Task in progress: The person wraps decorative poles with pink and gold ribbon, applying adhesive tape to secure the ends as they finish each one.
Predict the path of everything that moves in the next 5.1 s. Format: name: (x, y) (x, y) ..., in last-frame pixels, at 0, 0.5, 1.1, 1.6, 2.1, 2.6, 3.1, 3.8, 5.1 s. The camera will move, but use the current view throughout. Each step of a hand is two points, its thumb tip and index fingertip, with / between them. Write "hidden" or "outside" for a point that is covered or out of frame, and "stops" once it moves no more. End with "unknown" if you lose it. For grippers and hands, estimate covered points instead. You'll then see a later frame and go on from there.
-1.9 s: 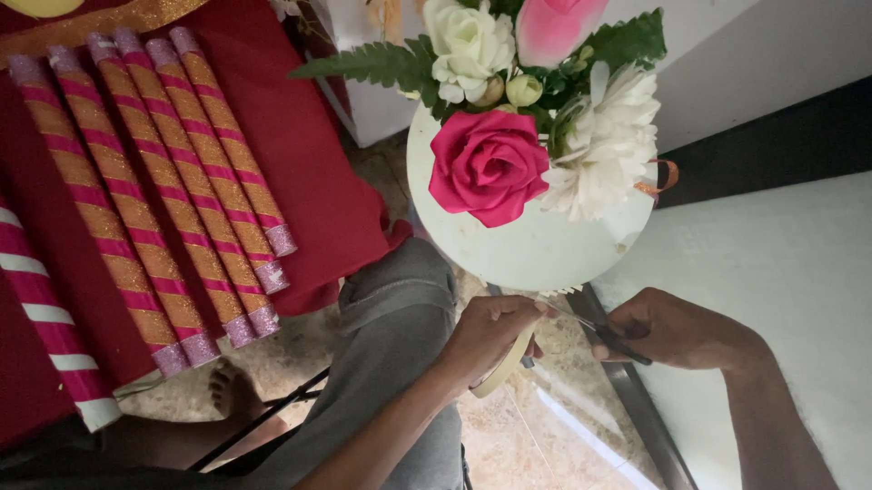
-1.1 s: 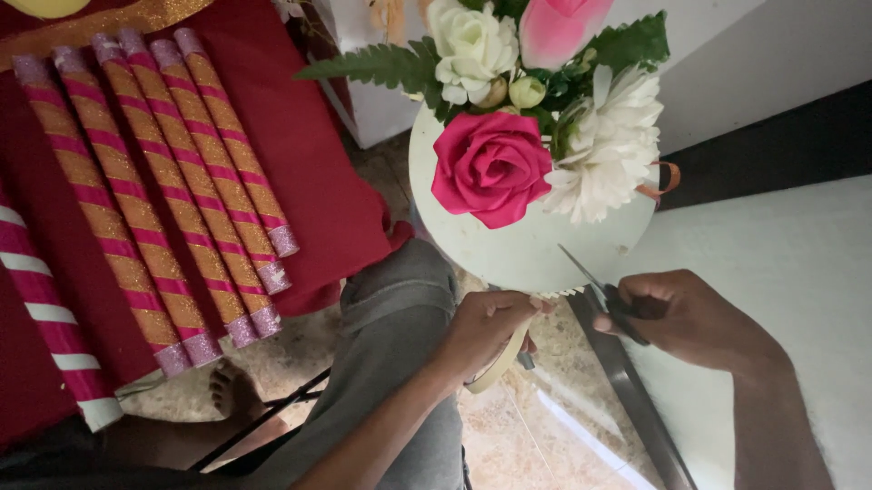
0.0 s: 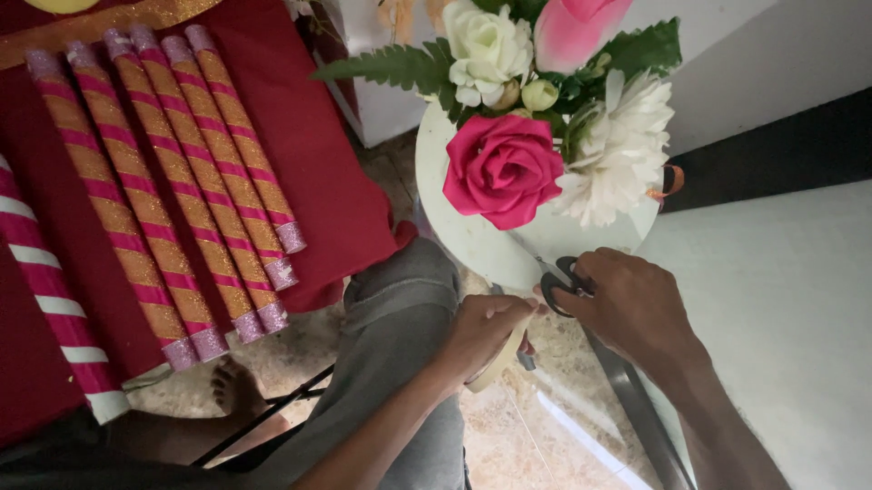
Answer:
black-handled scissors: (556, 274) (604, 353) (605, 348) (597, 343) (596, 347) (631, 341) (562, 278) (558, 270) (590, 345)
right hand: (553, 299)/(583, 293) (584, 369)/(648, 368) (587, 364)/(647, 363) (578, 356)/(636, 351) (577, 356)/(636, 355) (609, 363)/(685, 363) (561, 306)/(603, 318) (553, 297)/(576, 299) (566, 357)/(623, 355)

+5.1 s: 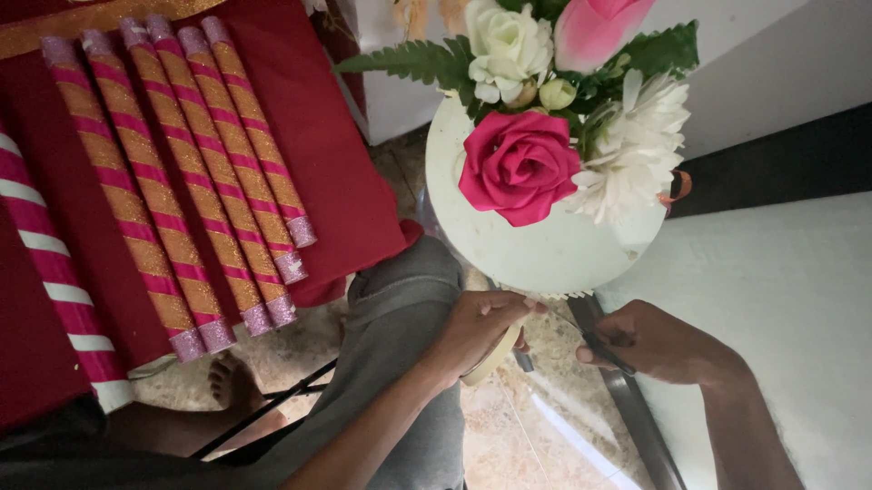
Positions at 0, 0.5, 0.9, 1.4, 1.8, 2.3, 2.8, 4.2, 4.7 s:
black-handled scissors: (594, 344) (594, 344) (593, 343) (596, 349) (623, 326) (580, 280) (548, 274) (589, 346) (582, 340)
right hand: (570, 355)/(627, 355) (571, 354)/(625, 360) (570, 353)/(629, 350) (580, 362)/(641, 351) (600, 343)/(672, 342) (573, 310)/(615, 322) (542, 300)/(572, 302) (565, 354)/(622, 360) (561, 352)/(615, 360)

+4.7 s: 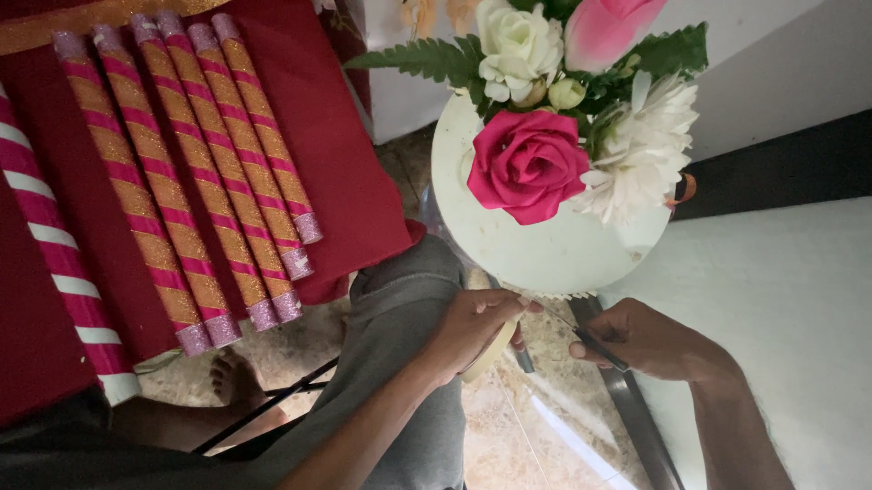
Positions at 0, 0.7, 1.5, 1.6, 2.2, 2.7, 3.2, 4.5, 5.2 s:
black-handled scissors: (586, 339) (603, 348) (562, 273) (553, 270) (537, 267) (579, 315) (581, 342) (591, 346) (548, 270)
thin cream tape roll: (488, 347) (481, 350) (480, 345) (479, 345) (479, 346) (477, 346) (478, 346) (468, 344) (441, 324)
left hand: (526, 300)/(544, 311) (521, 302)/(539, 317) (517, 298)/(535, 310) (521, 294)/(536, 296) (515, 298)/(526, 310) (514, 301)/(534, 316) (516, 302)/(536, 315) (505, 301)/(527, 314) (478, 282)/(493, 301)
right hand: (564, 350)/(619, 359) (579, 356)/(637, 364) (551, 296)/(609, 312) (548, 294)/(581, 302) (531, 295)/(564, 297) (560, 339)/(598, 354) (558, 351)/(609, 367) (571, 357)/(633, 349) (532, 295)/(598, 302)

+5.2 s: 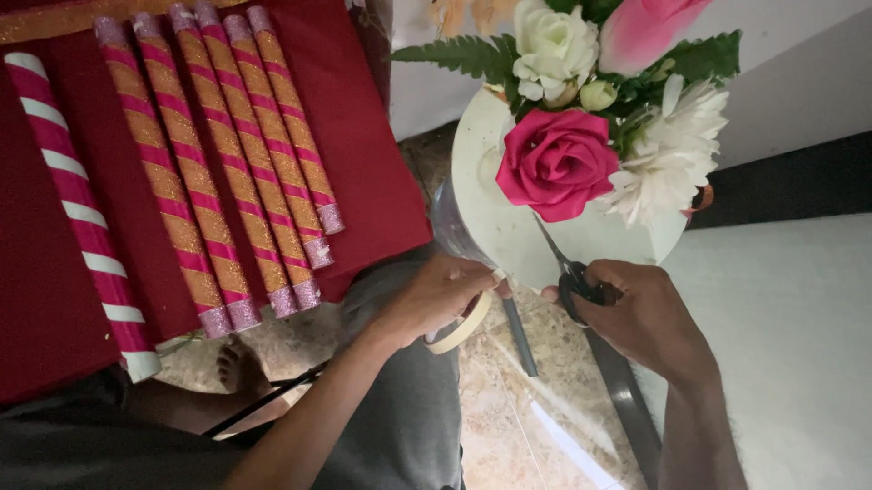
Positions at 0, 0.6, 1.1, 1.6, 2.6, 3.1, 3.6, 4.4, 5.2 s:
black-handled scissors: (567, 271) (542, 257) (522, 254) (560, 345) (552, 327) (559, 347) (595, 266) (401, 362) (401, 362)
thin cream tape roll: (458, 320) (462, 317) (464, 317) (465, 316) (464, 314) (458, 332) (385, 435) (143, 478) (50, 476)
left hand: (496, 280)/(510, 299) (498, 280)/(497, 302) (499, 278)/(497, 302) (500, 275)/(513, 299) (500, 278)/(506, 296) (492, 291)/(501, 303) (416, 378)/(442, 390) (54, 474)/(103, 433) outside/(34, 390)
right hand: (550, 295)/(617, 304) (540, 281)/(563, 283) (515, 275)/(550, 270) (541, 341)/(589, 363) (529, 331)/(557, 359) (535, 355)/(569, 374) (584, 278)/(616, 296) outside outside

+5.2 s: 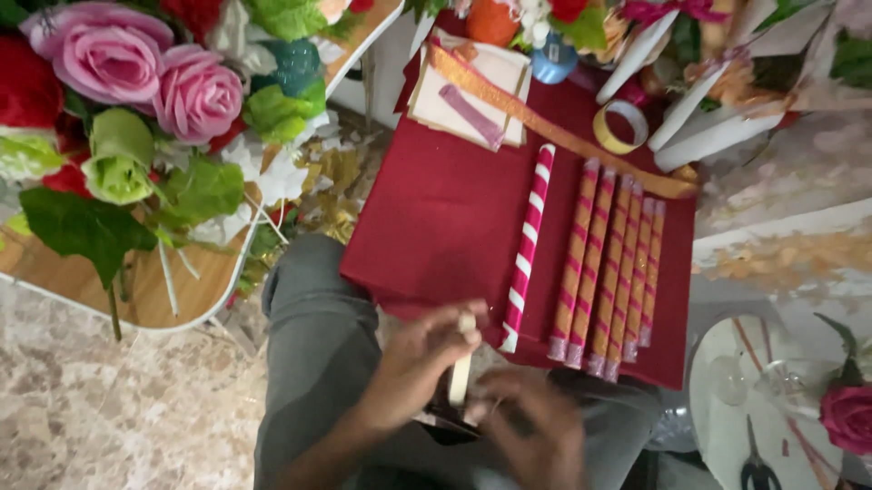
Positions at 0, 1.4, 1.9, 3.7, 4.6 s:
thin cream tape roll: (459, 367) (445, 230) stops
pink and white striped pole: (527, 246) (414, 243) (414, 236) (528, 310) (528, 291)
gold glitter ribbon: (548, 129) (580, 150) (588, 155) hidden (570, 321)
left hand: (476, 335)/(486, 313) (392, 128)/(422, 173) (398, 128)/(417, 175) (654, 199)/(624, 269) (632, 217)/(624, 248)
right hand: (470, 409)/(477, 397) (447, 65)/(454, 50) (448, 52)/(450, 58) (853, 361)/(858, 351) (626, 231)/(638, 231)

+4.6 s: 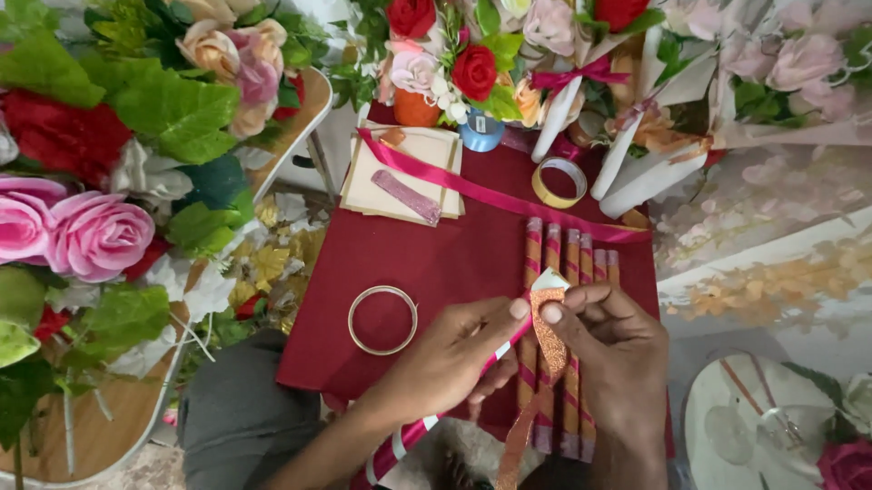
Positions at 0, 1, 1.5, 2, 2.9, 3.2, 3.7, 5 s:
pink and white striped pole: (456, 388) (442, 378) (444, 375) (442, 372) (447, 373) (445, 388) (502, 378) (458, 421)
gold glitter ribbon: (540, 392) (516, 393) (508, 400) (503, 404) (505, 404) (512, 441) (565, 477) outside
left hand: (527, 310)/(536, 337) (534, 324)/(508, 343) (542, 327)/(510, 352) (540, 326)/(511, 357) (540, 325)/(524, 337) (536, 340)/(533, 349) (554, 361)/(518, 403) (584, 406)/(560, 419)
right hand: (548, 309)/(560, 308) (548, 314)/(557, 312) (549, 321)/(554, 285) (549, 322)/(554, 287) (548, 318)/(552, 285) (590, 368)/(599, 344) outside outside

